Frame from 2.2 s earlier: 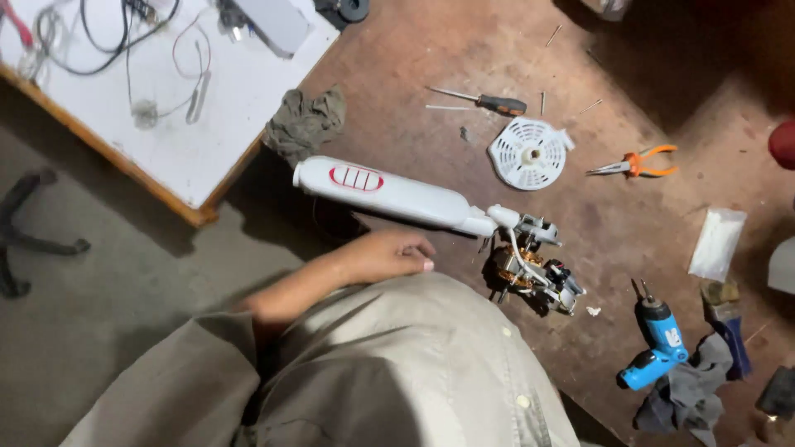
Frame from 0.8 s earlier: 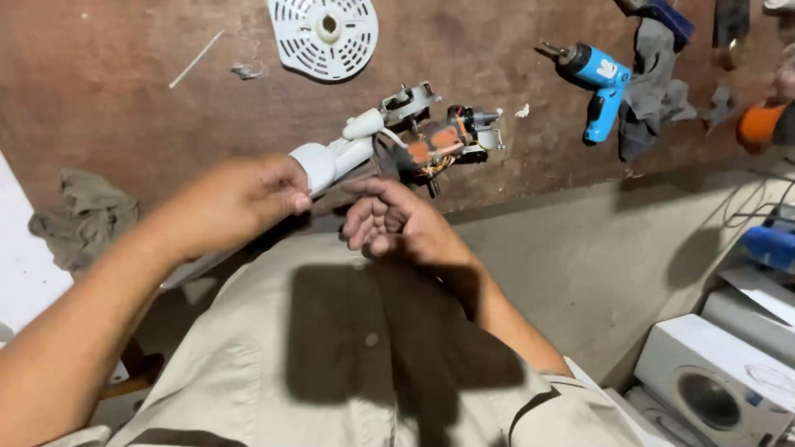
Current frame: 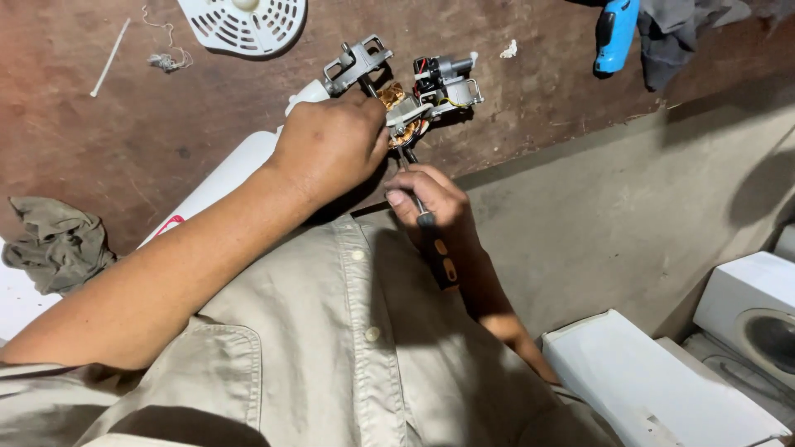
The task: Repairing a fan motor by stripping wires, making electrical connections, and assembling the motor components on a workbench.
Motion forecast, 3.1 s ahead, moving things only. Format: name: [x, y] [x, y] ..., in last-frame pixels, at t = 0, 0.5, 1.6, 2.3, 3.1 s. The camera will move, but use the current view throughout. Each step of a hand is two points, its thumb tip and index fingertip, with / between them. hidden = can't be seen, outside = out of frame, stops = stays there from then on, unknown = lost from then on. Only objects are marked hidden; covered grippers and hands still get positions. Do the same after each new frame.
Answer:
black and orange screwdriver: [429, 230] [427, 223] [429, 218] [530, 152] [522, 45]
left hand: [388, 128]/[367, 124] [395, 136]/[375, 138] [392, 135]/[377, 139] [387, 130]/[367, 127] [343, 313]/[345, 320]
right hand: [393, 191]/[389, 185] [391, 190]/[404, 194] [386, 194]/[412, 198] [506, 155]/[514, 183] [518, 71]/[542, 26]

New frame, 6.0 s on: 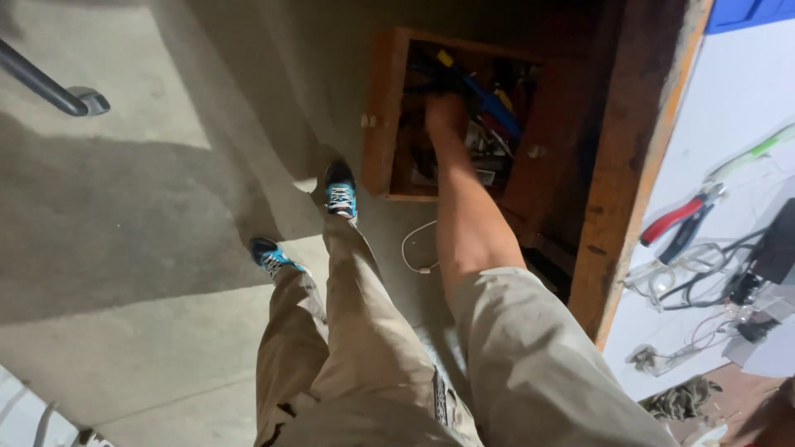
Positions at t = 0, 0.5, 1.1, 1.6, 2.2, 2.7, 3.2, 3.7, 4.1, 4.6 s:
blue-handled wire cutters: hidden hidden [405, 171] outside outside outside outside outside outside outside
small translucent plastic cap: hidden hidden [416, 146] outside outside outside outside [702, 424] stops
right hand: [428, 94]/[434, 105] [425, 88]/[423, 103] [404, 177]/[399, 175] outside outside outside outside outside outside outside

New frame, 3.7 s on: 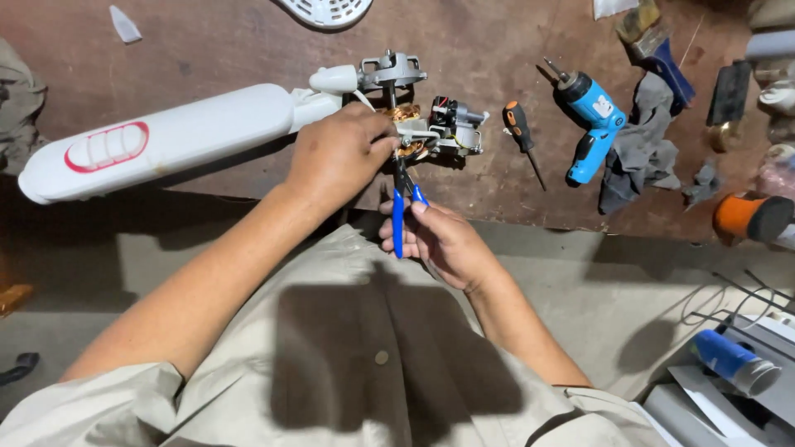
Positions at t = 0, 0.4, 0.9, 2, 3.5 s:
blue-handled wire cutters: [404, 199] [392, 190] [392, 190] [405, 201] [496, 46]
left hand: [393, 142]/[391, 133] [384, 135]/[383, 140] [384, 133]/[386, 132] [372, 117]/[373, 111] [361, 216]/[352, 219]
right hand: [415, 205]/[390, 209] [393, 201]/[370, 196] [396, 193]/[367, 191] [406, 207]/[385, 207] [494, 68]/[524, 22]

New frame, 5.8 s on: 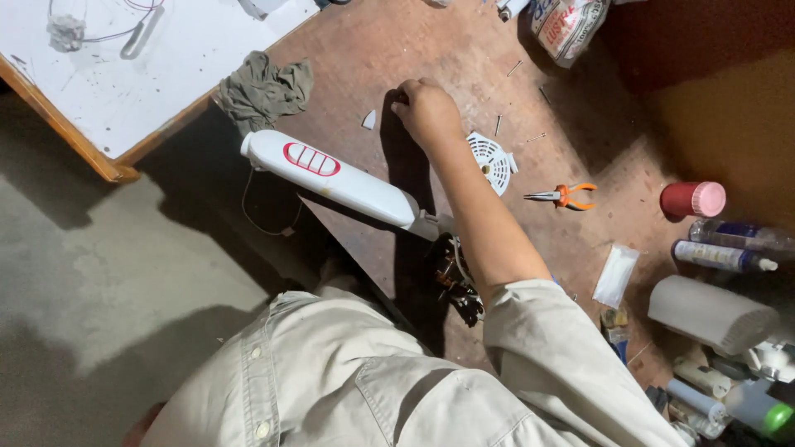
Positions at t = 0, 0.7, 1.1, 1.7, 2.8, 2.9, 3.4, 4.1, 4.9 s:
white zip tie: hidden [433, 325] [422, 383] [420, 311] [430, 305] [423, 320] [479, 321] hidden hidden
left hand: [182, 413]/[171, 403] [291, 348]/[307, 325] [408, 380]/[402, 379] [421, 323]/[413, 313] [426, 308]/[426, 305] [429, 310]/[428, 300] [446, 322]/[447, 313] [445, 299]/[445, 285] [443, 293]/[448, 293]
right hand: [398, 109]/[407, 99] [457, 301]/[458, 295] [442, 382]/[442, 376] [413, 333]/[411, 325] [420, 321]/[421, 320] [421, 338]/[420, 332] [489, 330]/[492, 328] [494, 299]/[500, 298] [479, 276]/[486, 273]

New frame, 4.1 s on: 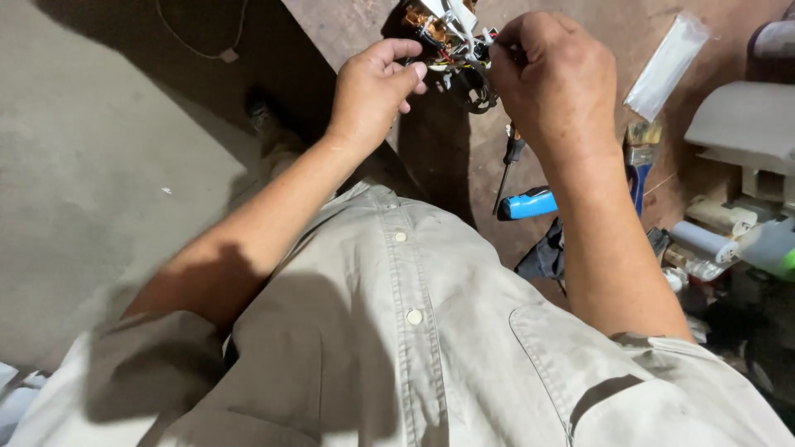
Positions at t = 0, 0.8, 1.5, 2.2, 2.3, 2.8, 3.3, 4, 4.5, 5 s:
left hand: [422, 66]/[424, 49] [420, 61]/[427, 62] [423, 64]/[420, 73] [450, 52]/[446, 37] [449, 58]/[448, 35] [444, 53]/[446, 64] [441, 51]/[441, 64] [448, 52]/[438, 57] [441, 49]/[435, 56] [448, 47]/[434, 53]
right hand: [500, 50]/[510, 48] [478, 24]/[492, 12] [473, 32]/[478, 37] [455, 47]/[458, 50] [457, 45]/[458, 50] [462, 48]/[458, 45] [462, 48]/[458, 47] [460, 52]/[461, 47] [459, 53]/[460, 51] [456, 55]/[446, 52]

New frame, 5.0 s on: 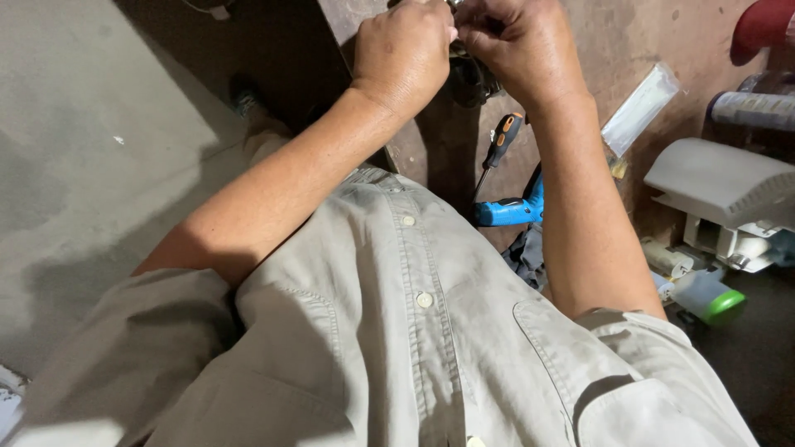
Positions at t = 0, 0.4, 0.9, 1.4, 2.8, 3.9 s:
left hand: [452, 28]/[437, 31] [449, 23]/[442, 24] [455, 37]/[437, 34] [454, 33]/[446, 32] [444, 54]/[449, 26] [466, 26]/[464, 11]
right hand: [460, 32]/[451, 25] [456, 33]/[455, 27] [471, 30]/[464, 36] [485, 33]/[483, 31] [492, 21]/[503, 27] [500, 13]/[497, 12]

